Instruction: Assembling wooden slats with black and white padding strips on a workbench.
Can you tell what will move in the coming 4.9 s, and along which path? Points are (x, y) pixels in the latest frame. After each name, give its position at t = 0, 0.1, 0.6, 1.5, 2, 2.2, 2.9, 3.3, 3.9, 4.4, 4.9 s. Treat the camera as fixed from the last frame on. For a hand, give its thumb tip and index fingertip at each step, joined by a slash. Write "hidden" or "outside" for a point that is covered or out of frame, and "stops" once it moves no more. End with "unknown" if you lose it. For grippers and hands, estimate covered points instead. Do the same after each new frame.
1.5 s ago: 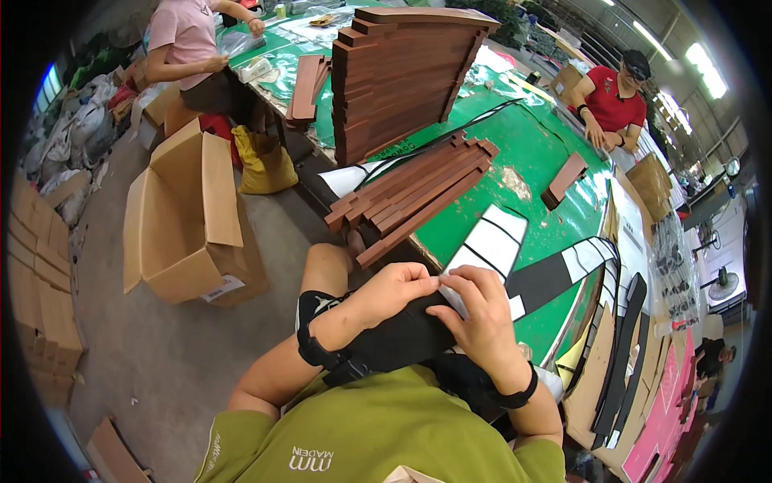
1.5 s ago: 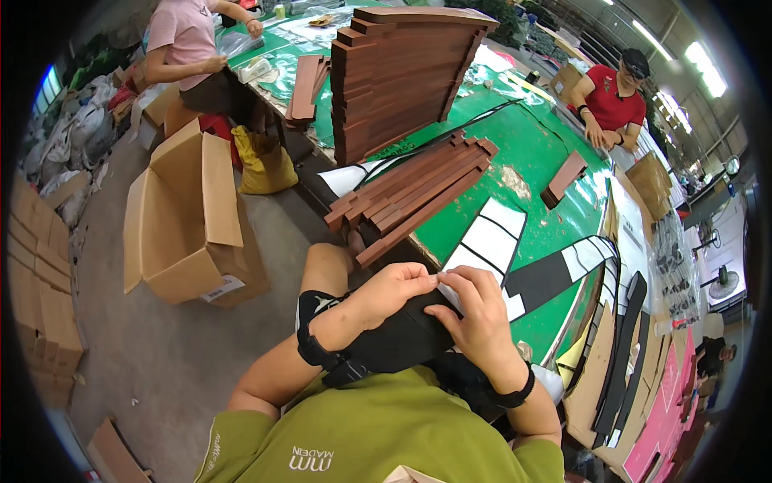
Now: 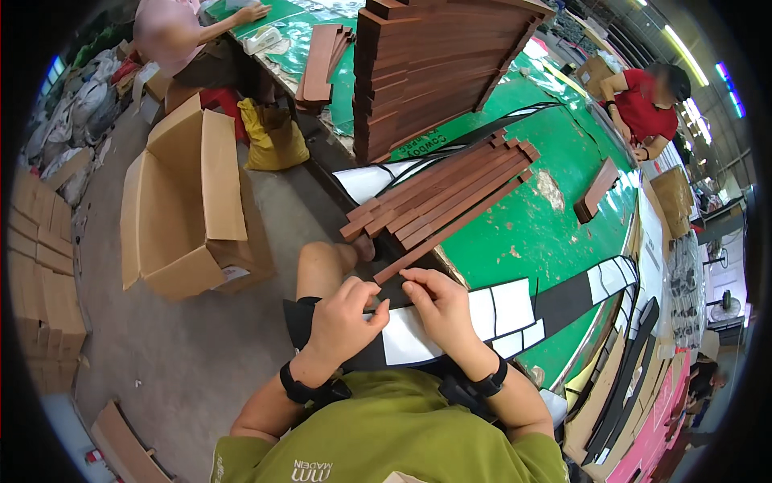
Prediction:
black and white padding sheet: (416, 333) (416, 333) (416, 333) (416, 333) (416, 333) (416, 333) (416, 333) (416, 333) (416, 333) (416, 333) (445, 292)
brown wooden slat: (461, 223) (461, 223) (477, 218) (481, 214) (482, 211) (482, 210) (484, 209) (481, 208) (482, 210) (506, 201) (508, 203)
small black adhesive pad: (391, 296) (389, 295) (396, 282) (411, 275) (413, 263) (414, 263) (416, 263) (412, 264) (412, 264) (457, 239) (461, 238)
left hand: (382, 302)/(377, 291) (377, 298)/(371, 288) (404, 288)/(392, 279) (407, 287)/(400, 271) (411, 276)/(401, 263) (412, 275)/(402, 263) (411, 274)/(405, 262) (412, 276)/(403, 259) (409, 275)/(400, 264) (421, 291)/(409, 270) (422, 285)/(427, 264)
right hand: (404, 287)/(408, 265) (408, 284)/(411, 256) (432, 271)/(435, 248) (441, 270)/(446, 239) (438, 259)/(439, 242) (437, 259)/(439, 242) (437, 258)/(439, 242) (436, 275)/(418, 248) (434, 269)/(421, 245) (476, 251)/(469, 228) (434, 318)/(436, 293)

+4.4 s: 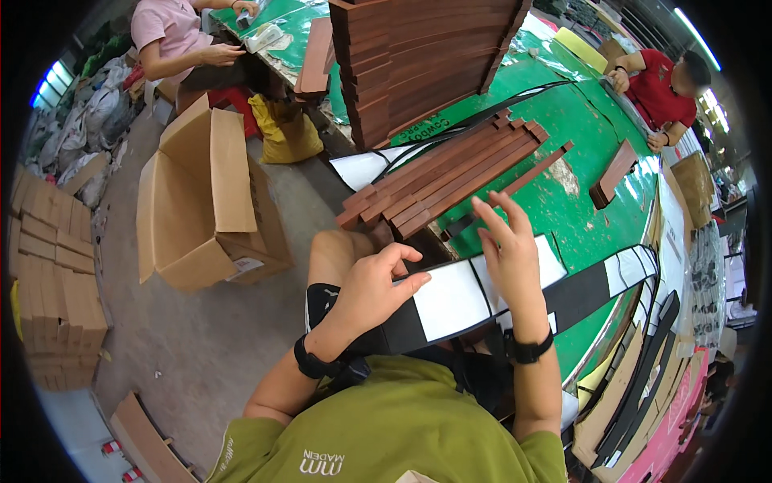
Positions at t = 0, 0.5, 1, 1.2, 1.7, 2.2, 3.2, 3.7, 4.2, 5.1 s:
black and white padding sheet: (444, 299) (444, 282) (447, 275) (438, 299) stops
brown wooden slat: (472, 187) (472, 187) (472, 187) (472, 187) (472, 187) (488, 188) hidden hidden (493, 185) (505, 183)
small black adhesive pad: hidden hidden (416, 305) (451, 256) (408, 252) (424, 241) (428, 233) (429, 233) (425, 237) (448, 238)
left hand: (423, 280)/(411, 258) (422, 274)/(429, 252) (426, 260)/(425, 251) (434, 274)/(426, 254) (410, 262)/(400, 246) (425, 257)/(409, 242) (425, 249)/(409, 241) (425, 250)/(411, 241) (423, 250)/(410, 240) (431, 262)/(417, 241)
right hand: (480, 238)/(471, 213) (433, 309)/(433, 282) (438, 311)/(443, 303) (458, 264)/(470, 250) (430, 254)/(424, 226) (448, 245)/(446, 205) unknown

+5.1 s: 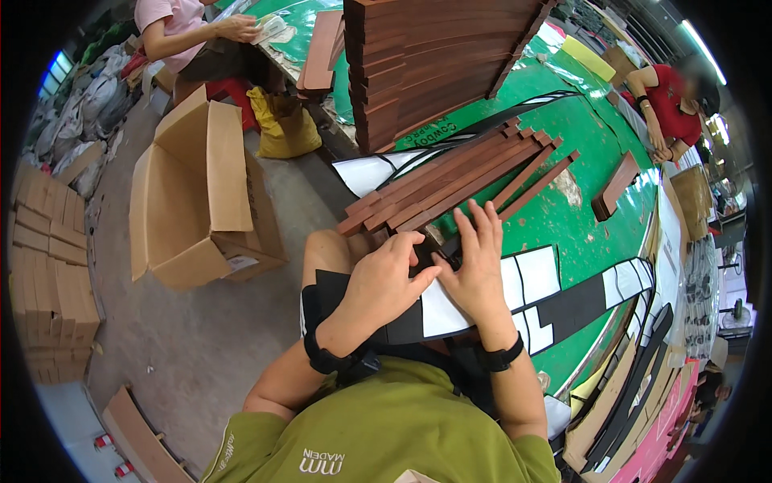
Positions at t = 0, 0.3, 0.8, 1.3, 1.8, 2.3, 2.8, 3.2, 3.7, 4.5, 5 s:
black and white padding sheet: (440, 309) (440, 309) (430, 301) (435, 306) (435, 306) (435, 306) (435, 306) (435, 306) (435, 306) (435, 306) (417, 299)
brown wooden slat: (470, 188) (470, 188) (470, 188) (470, 188) (486, 197) (487, 192) (487, 191) (489, 191) (490, 190) (502, 190) (505, 188)
small black adhesive pad: hidden hidden (398, 331) (423, 256) (416, 266) (424, 242) (425, 240) (427, 239) (420, 245) (440, 242) (452, 240)
left hand: (432, 270)/(418, 248) (419, 266)/(416, 241) (417, 263)/(416, 244) (414, 271)/(409, 252) (415, 276)/(409, 260) (424, 259)/(411, 242) (421, 255)/(410, 242) (422, 254)/(412, 243) (416, 259)/(404, 243) (412, 257)/(403, 225) (407, 243)/(400, 224)
right hand: (439, 259)/(455, 211) (427, 308)/(429, 276) (408, 326)/(419, 317) (426, 266)/(440, 237) (447, 248)/(444, 224) (448, 245)/(453, 209) (446, 245)/(451, 210) (445, 245)/(447, 207) (442, 250)/(425, 223) (440, 268)/(443, 236) (401, 323)/(412, 308)

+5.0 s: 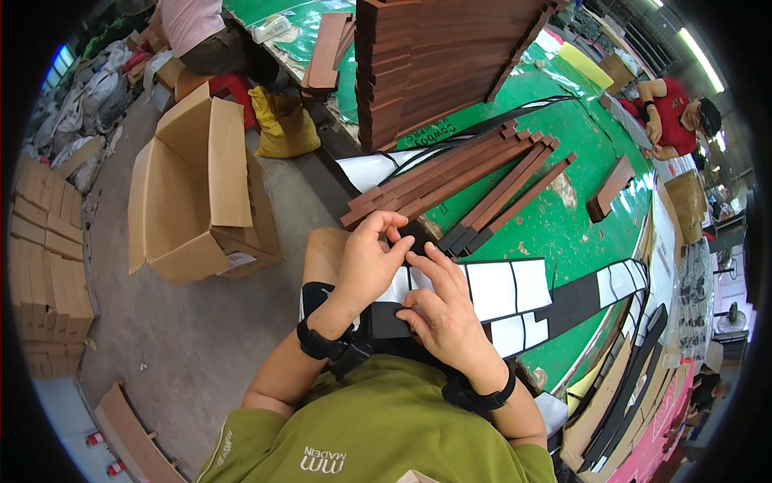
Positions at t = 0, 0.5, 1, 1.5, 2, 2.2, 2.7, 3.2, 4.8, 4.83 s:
black and white padding sheet: (416, 296) (430, 299) (430, 299) (430, 299) (430, 299) (430, 299) (430, 299) (430, 299) (438, 284) (439, 286)
brown wooden slat: (462, 182) (462, 182) (477, 192) (476, 188) (476, 188) (476, 186) (477, 185) (477, 185) (492, 186) (492, 186)
small black adhesive pad: (390, 320) (418, 259) (411, 239) (421, 226) (424, 226) (424, 225) (414, 231) (414, 231) (440, 238) (440, 238)
left hand: (407, 240)/(400, 221) (414, 271)/(411, 251) (410, 253)/(401, 231) (418, 247)/(410, 227) (416, 245)/(409, 228) (415, 245)/(409, 228) (417, 248)/(407, 227) (410, 246)/(404, 232) (388, 231)/(381, 212) (387, 232)/(380, 213)
right hand: (401, 317)/(412, 302) (428, 260)/(434, 247) (439, 231)/(435, 213) (436, 233)/(436, 197) (443, 233)/(435, 197) (443, 233)/(434, 197) (443, 237)/(424, 219) (443, 236)/(426, 219) (386, 319)/(390, 312) (385, 321)/(391, 316)

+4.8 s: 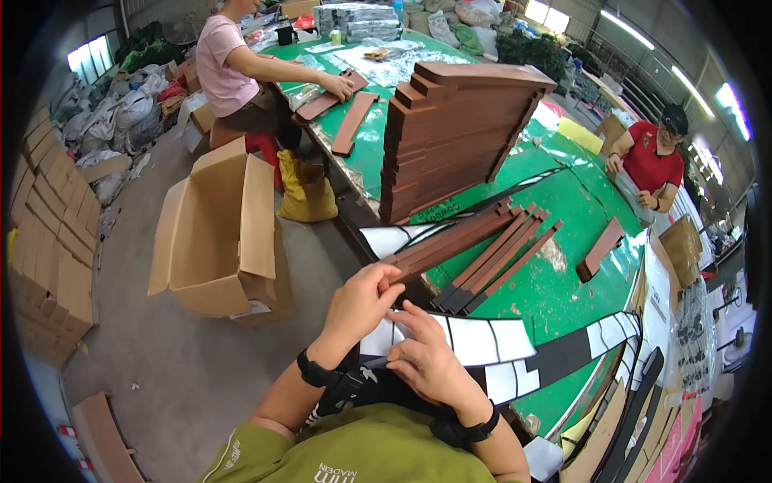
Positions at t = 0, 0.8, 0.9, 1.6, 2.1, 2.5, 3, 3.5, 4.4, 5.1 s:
black and white padding sheet: (440, 338) (420, 350) (420, 350) (420, 350) (420, 350) (420, 350) (420, 350) (420, 350) (418, 345) (406, 343)
brown wooden slat: (457, 246) (455, 249) (456, 249) (466, 251) (465, 251) (467, 250) (467, 252) (469, 249) (475, 253) (475, 253)
small black adhesive pad: (376, 362) (395, 295) (395, 294) (413, 285) (414, 286) (411, 289) (407, 291) (410, 288) (427, 287) (427, 287)
left hand: (397, 290)/(392, 273) (392, 308)/(383, 298) (393, 308)/(384, 298) (408, 301)/(398, 290) (408, 302)/(400, 291) (407, 302)/(400, 293) (408, 307)/(398, 287) (407, 300)/(402, 291) (388, 279)/(382, 261) (398, 326)/(393, 297)
right hand: (392, 362)/(398, 357) (424, 286)/(419, 261) (424, 286)/(418, 263) (433, 284)/(429, 262) (432, 283)/(429, 263) (429, 292)/(415, 274) (430, 295)/(414, 277) (424, 291)/(417, 277) (379, 368)/(383, 339) (414, 324)/(414, 316)

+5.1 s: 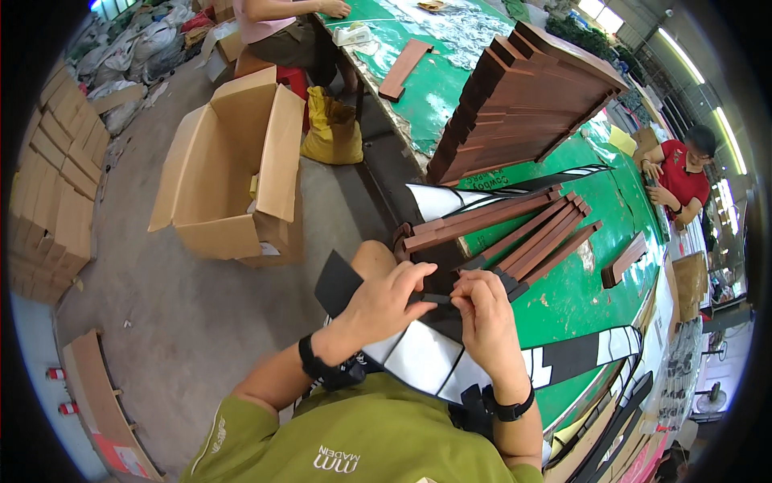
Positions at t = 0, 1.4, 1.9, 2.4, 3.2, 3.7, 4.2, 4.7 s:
black and white padding sheet: (422, 357) (422, 357) (422, 357) (422, 357) (422, 357) (422, 357) (422, 357) (462, 345)
brown wooden slat: (482, 223) (494, 226) (499, 223) (500, 221) (505, 215) (507, 214) (507, 233) (507, 240)
small black adhesive pad: (435, 298) (428, 257) (433, 250) (432, 249) (424, 255) (424, 254) (456, 272) (457, 266)
left hand: (431, 301)/(432, 269) (424, 270)/(421, 250) (426, 264)/(423, 246) (423, 262)/(423, 246) (424, 270)/(417, 250) (421, 264)/(415, 252) (410, 253)/(410, 215) (449, 304)/(442, 307)
right hand: (452, 304)/(455, 296) (459, 256)/(461, 234) (456, 255)/(458, 238) (455, 255)/(458, 239) (449, 264)/(440, 246) (443, 267)/(438, 238) (473, 271)/(468, 251) (485, 324)/(494, 302)

